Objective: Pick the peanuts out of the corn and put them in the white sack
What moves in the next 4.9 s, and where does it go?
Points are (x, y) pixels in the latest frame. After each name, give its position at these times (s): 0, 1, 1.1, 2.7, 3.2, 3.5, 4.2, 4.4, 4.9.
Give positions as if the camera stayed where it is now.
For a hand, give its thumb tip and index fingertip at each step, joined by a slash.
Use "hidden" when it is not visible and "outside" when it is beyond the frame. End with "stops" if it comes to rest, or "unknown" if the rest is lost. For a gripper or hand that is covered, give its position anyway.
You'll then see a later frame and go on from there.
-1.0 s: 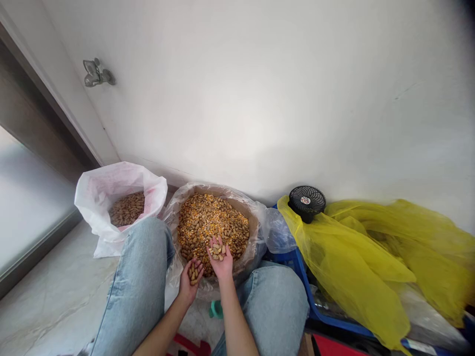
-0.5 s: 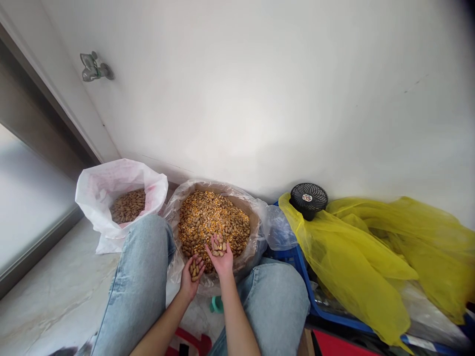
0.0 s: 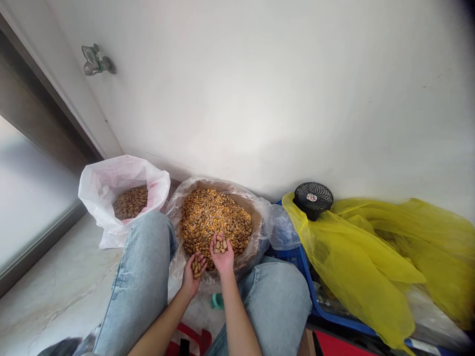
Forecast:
handful of peanuts: (210, 254) (209, 254) (209, 255) (206, 256) (206, 257) (208, 256) (209, 257) (208, 257) (200, 260)
right hand: (226, 240)/(223, 235) (226, 239)/(221, 232) (226, 239)/(221, 232) (209, 245)/(203, 241) (215, 244)/(210, 239) (222, 243)/(219, 241) (223, 244)/(220, 237) (220, 243)/(216, 238) (214, 254)/(206, 251)

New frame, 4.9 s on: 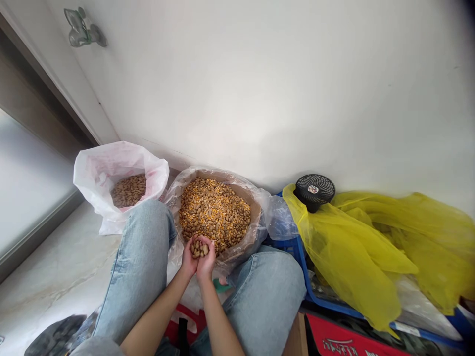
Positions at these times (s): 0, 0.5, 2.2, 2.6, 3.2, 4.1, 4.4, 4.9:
left hand: (194, 240)/(196, 238) (194, 241)/(195, 237) (124, 178)/(128, 173) (155, 175)/(160, 174) (163, 178)/(168, 181) (161, 179)/(166, 180) (175, 194)/(180, 195) (197, 230)/(198, 233)
right hand: (212, 243)/(205, 240) (204, 244)/(202, 235) (221, 243)/(215, 237) (219, 245)/(217, 242) (193, 239)/(185, 233) (190, 246)/(185, 242) (199, 246)/(196, 237) (217, 239)/(215, 230)

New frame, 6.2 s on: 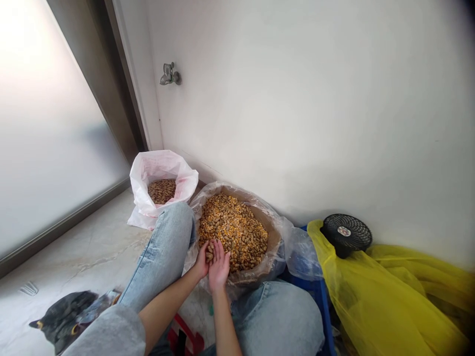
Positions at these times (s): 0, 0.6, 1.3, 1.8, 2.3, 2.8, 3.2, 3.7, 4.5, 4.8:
left hand: (210, 242)/(212, 242) (208, 245)/(209, 244) (210, 249)/(210, 246) (217, 246)/(217, 243) (218, 247)/(218, 243) (215, 245)/(215, 242) (212, 246)/(212, 242) (214, 246)/(215, 242) (212, 244)/(212, 239) (209, 242)/(209, 237)
right hand: (229, 252)/(219, 241) (232, 253)/(220, 244) (259, 250)/(257, 246) (265, 241)/(266, 244) (252, 220)/(248, 221) (236, 224)/(233, 224) (244, 234)/(241, 231) (259, 227)/(255, 226) (226, 226)/(222, 223) (233, 234)/(230, 230)

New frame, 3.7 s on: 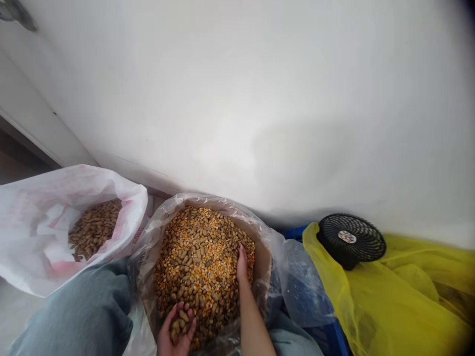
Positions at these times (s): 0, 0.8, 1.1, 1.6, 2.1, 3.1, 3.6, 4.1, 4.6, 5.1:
handful of peanuts: (180, 325) (173, 330) (166, 331) (186, 323) (191, 326) (183, 336) (195, 327) (193, 329) (192, 330) (159, 329)
left hand: (179, 312)/(179, 306) (172, 317)/(172, 309) (166, 318)/(165, 310) (185, 310)/(185, 306) (192, 310)/(191, 308) (183, 319)/(184, 315) (196, 306)/(194, 314) unknown
right hand: (242, 248)/(237, 243) (193, 274)/(188, 269) (204, 287)/(201, 275) (253, 243)/(253, 239) (229, 226)/(227, 222) (215, 266)/(212, 258) (216, 217)/(219, 213) (184, 222)/(184, 218) (167, 257)/(169, 255) (178, 287)/(177, 284)

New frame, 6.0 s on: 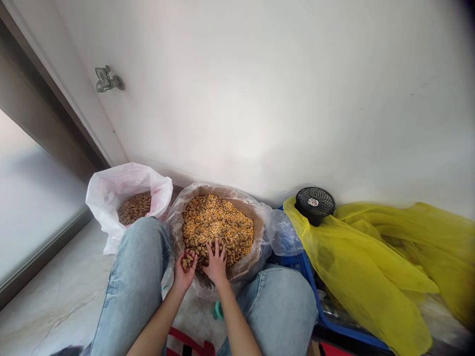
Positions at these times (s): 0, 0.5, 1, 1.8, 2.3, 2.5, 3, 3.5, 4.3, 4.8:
handful of peanuts: (188, 260) (189, 262) (189, 262) (167, 207) hidden hidden hidden hidden hidden hidden
handful of peanuts: hidden hidden (221, 258) (222, 257) (221, 256) (221, 254) (215, 255) (211, 256) (213, 250) (215, 251)
left hand: (186, 254)/(186, 251) (187, 255)/(187, 253) (187, 255)/(187, 253) (161, 204)/(162, 200) (198, 227)/(201, 228) (210, 242)/(214, 245) (209, 241)/(212, 243) (207, 237)/(210, 239) (209, 241)/(211, 241) (208, 243)/(210, 241)
right hand: (204, 268)/(207, 244) (211, 261)/(208, 248) (219, 252)/(218, 248) (221, 253)/(224, 246) (221, 250)/(225, 242) (222, 250)/(226, 242) (216, 250)/(217, 243) (210, 248)/(209, 243) (227, 244)/(221, 242) (235, 243)/(227, 243)

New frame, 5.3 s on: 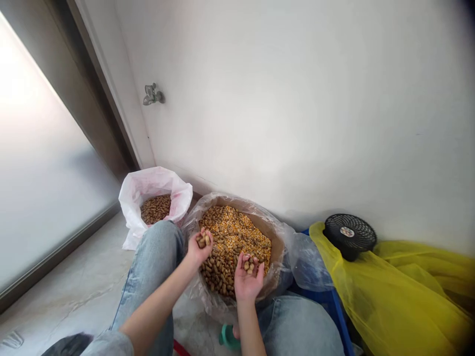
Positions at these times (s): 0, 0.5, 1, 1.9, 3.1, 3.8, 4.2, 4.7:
handful of peanuts: (250, 264) (235, 268) hidden hidden hidden hidden hidden hidden
handful of peanuts: hidden hidden hidden hidden (251, 250) (243, 244) stops
left hand: (200, 232)/(200, 227) (180, 206)/(185, 203) (184, 208)/(188, 206) (195, 208)/(197, 205) (214, 222)/(217, 222) (230, 231)/(234, 229) (229, 231)/(233, 230) (230, 234)/(231, 233)
right hand: (262, 263)/(257, 261) (238, 262)/(240, 258) unknown

